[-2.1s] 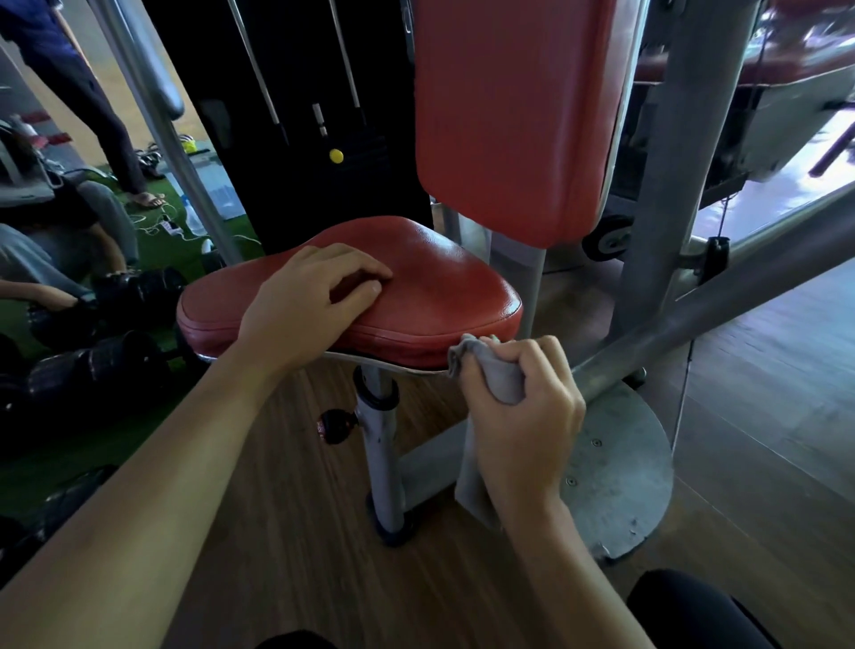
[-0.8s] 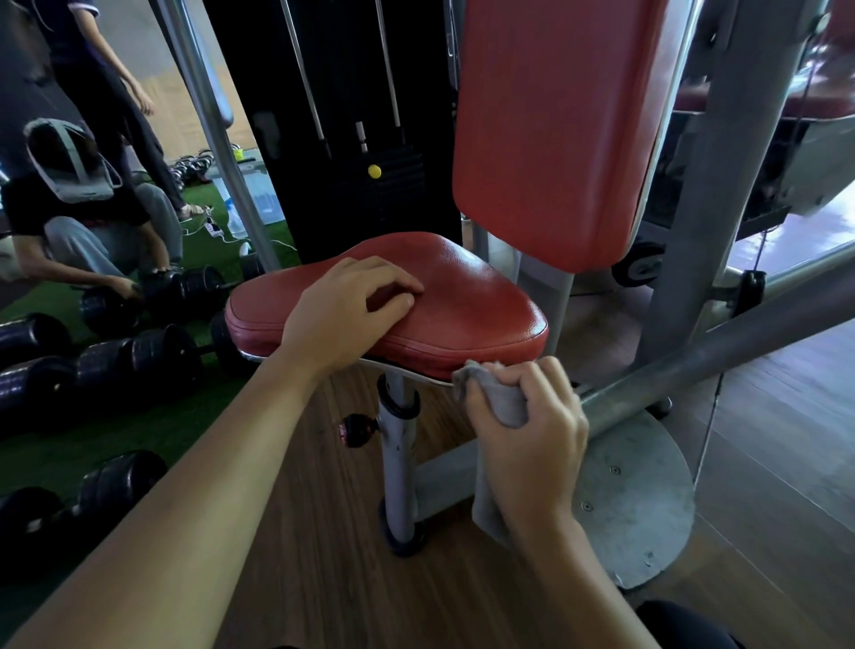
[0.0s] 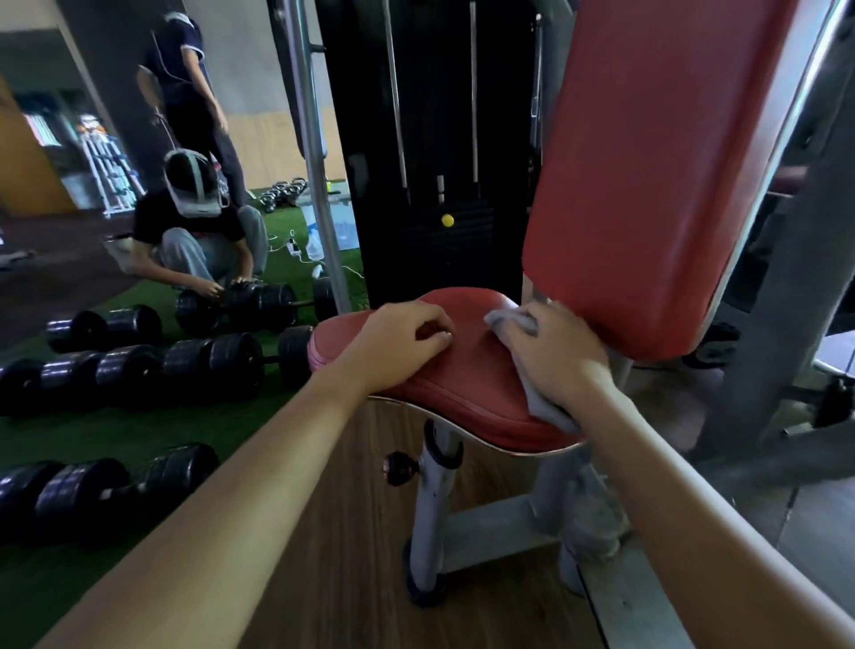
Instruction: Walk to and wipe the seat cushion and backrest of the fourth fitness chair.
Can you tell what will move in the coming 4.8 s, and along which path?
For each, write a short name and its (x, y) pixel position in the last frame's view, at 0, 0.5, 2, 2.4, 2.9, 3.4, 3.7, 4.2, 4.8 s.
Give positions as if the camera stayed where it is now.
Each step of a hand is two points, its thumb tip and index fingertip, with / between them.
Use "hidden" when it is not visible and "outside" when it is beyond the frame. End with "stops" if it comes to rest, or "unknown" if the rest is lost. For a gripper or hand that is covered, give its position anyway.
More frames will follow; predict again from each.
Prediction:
gray cloth rag: (532, 368) (538, 360) (416, 353) (398, 324) (263, 348) (296, 356) (297, 355) (287, 363) (293, 350)
left hand: (448, 334)/(453, 332) (409, 327)/(420, 321) (429, 337)/(448, 307) (409, 317)/(413, 300) (271, 335)/(265, 326) (309, 344)/(306, 332) (310, 342)/(307, 332) (304, 356)/(299, 340) (309, 341)/(303, 329)
right hand: (499, 323)/(504, 325) (512, 331)/(495, 319) (484, 316)/(477, 311) (474, 323)/(460, 313) (348, 321)/(358, 318) (338, 312)/(345, 305) (338, 314)/(344, 306) (346, 314)/(351, 306) (353, 312)/(355, 307)

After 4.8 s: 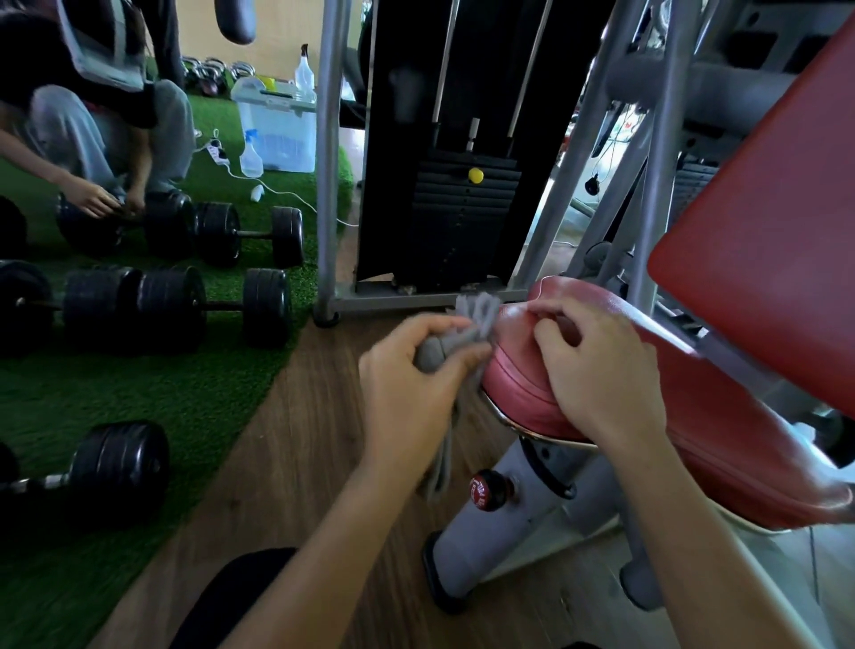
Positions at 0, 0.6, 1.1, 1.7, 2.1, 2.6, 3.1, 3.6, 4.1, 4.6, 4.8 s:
gray cloth rag: (454, 359) (455, 367) (468, 332) (459, 324) (430, 309) (456, 315) (454, 302) (475, 300) (432, 282) (474, 315) (496, 305)
left hand: (485, 350)/(472, 330) (489, 368)/(472, 343) (513, 307)/(494, 286) (500, 299)/(497, 295) (446, 281)/(453, 279) (467, 293)/(473, 288) (467, 279)/(471, 271) (498, 281)/(504, 271) (455, 262)/(460, 254) (484, 311)/(491, 294) (514, 297)/(518, 285)
right hand: (547, 316)/(527, 303) (547, 314)/(531, 306) (554, 321)/(540, 305) (531, 305)/(532, 305) (507, 297)/(518, 291) (516, 287)/(551, 284) (509, 294)/(537, 296) (514, 286)/(535, 290) (501, 281)/(523, 284) (545, 304)/(554, 293) (547, 307)/(545, 292)

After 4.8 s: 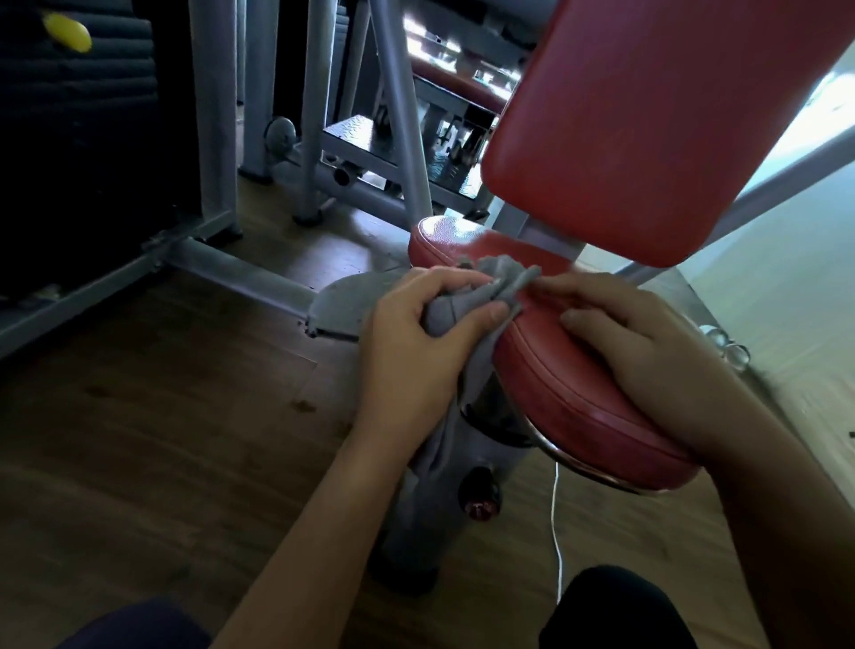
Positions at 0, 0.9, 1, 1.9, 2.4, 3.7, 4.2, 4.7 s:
gray cloth rag: (468, 328) (500, 413) (481, 402) (448, 319) (444, 322) (307, 322) (315, 322) (393, 254)
left hand: (496, 308)/(488, 288) (524, 406)/(510, 374) (518, 394)/(504, 367) (466, 306)/(460, 289) (469, 293)/(459, 274) (326, 288)/(322, 267) (342, 299)/(332, 274) (401, 243)/(401, 228)
right hand: (569, 311)/(527, 282) (575, 306)/(526, 282) (577, 308)/(528, 285) (516, 279)/(488, 260) (538, 273)/(507, 258) (431, 250)/(421, 234) (464, 243)/(447, 226) (465, 235)/(444, 222)

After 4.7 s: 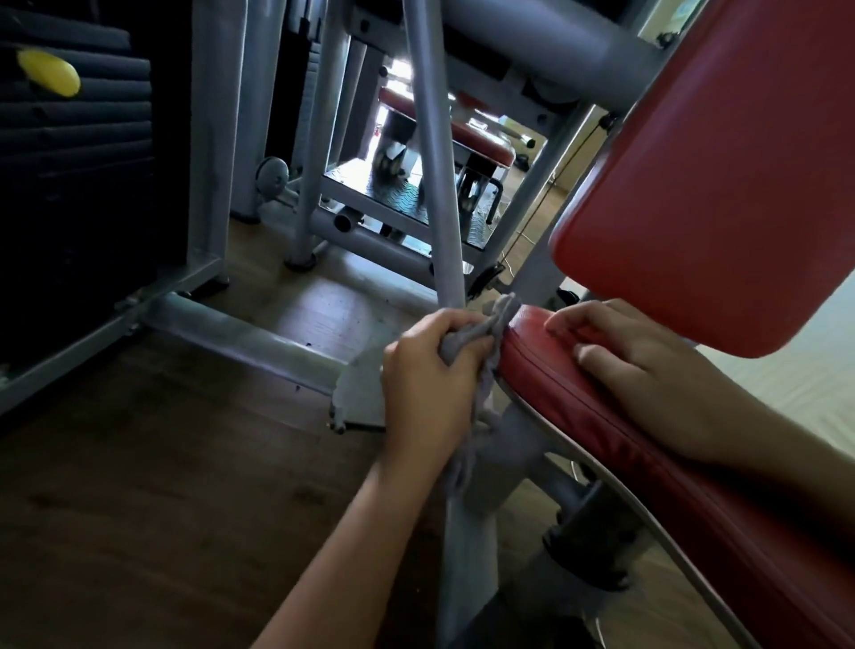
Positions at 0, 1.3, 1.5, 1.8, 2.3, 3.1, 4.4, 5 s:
gray cloth rag: (478, 364) (493, 332) (506, 339) (503, 341) (486, 367) (591, 373) (719, 402) (694, 381)
left hand: (488, 350)/(490, 333) (497, 287)/(519, 298) (501, 295)/(514, 309) (497, 296)/(515, 311) (495, 288)/(510, 302) (606, 367)/(547, 335) (657, 305)/(645, 317) (614, 316)/(598, 321)
right hand: (574, 345)/(542, 326) (563, 324)/(538, 299) (563, 322)/(543, 290) (563, 323)/(546, 307) (559, 325)/(545, 310) (664, 347)/(628, 351) (737, 367)/(666, 329) (679, 357)/(641, 324)

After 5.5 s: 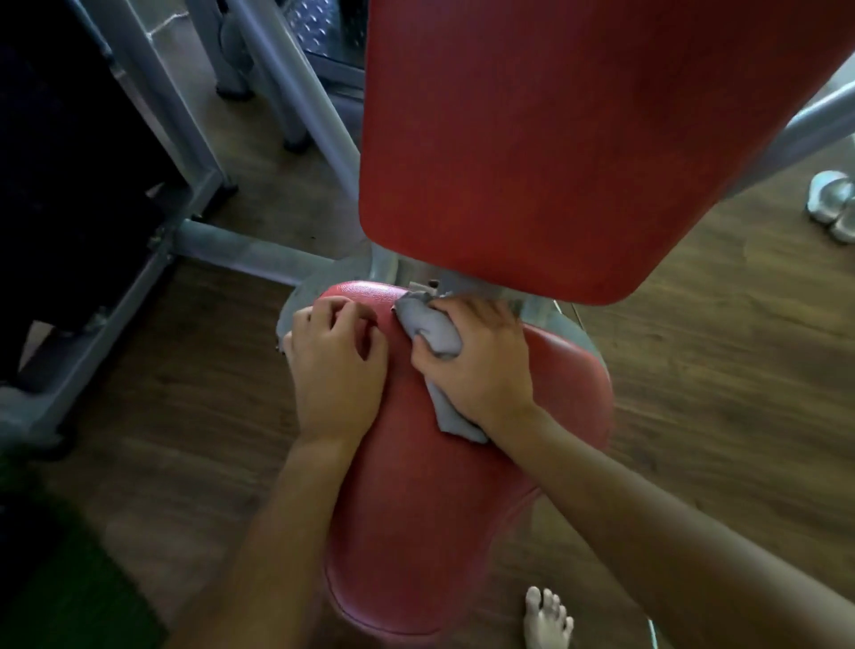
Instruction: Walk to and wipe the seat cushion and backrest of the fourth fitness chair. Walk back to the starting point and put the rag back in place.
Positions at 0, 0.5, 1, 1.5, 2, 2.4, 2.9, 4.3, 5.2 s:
gray cloth rag: (437, 355) (847, 332) hidden hidden hidden hidden hidden outside outside
left hand: (370, 335)/(369, 327) (600, 263)/(569, 267) unknown
right hand: (420, 340)/(432, 316) (779, 272)/(774, 246) unknown

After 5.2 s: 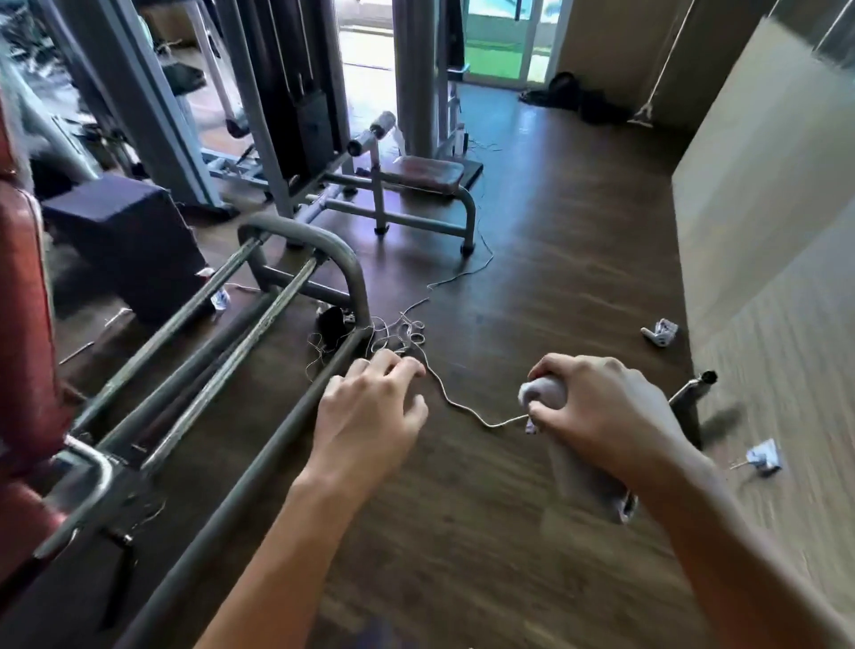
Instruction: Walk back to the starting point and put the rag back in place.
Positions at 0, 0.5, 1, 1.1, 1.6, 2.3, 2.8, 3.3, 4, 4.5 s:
gray cloth rag: (566, 442) (458, 202) (436, 113) (432, 102) (367, 69) (233, 56) (139, 65) (73, 83) (94, 152) (114, 178)
left hand: (422, 391)/(423, 366) (394, 207)/(393, 205) (386, 130)/(385, 127) (384, 115)/(382, 113) (322, 85)/(320, 85) (188, 65)/(186, 70) (119, 85)/(115, 91) (69, 93)/(65, 100) (107, 154)/(98, 160) (129, 180)/(120, 188)
right hand: (529, 404)/(529, 389) (446, 196)/(445, 191) (430, 115)/(427, 113) (424, 100)/(421, 98) (351, 62)/(350, 62) (212, 49)/(207, 50) (119, 60)/(112, 62) (51, 79)/(40, 83) (79, 147)/(71, 151) (107, 170)/(98, 178)

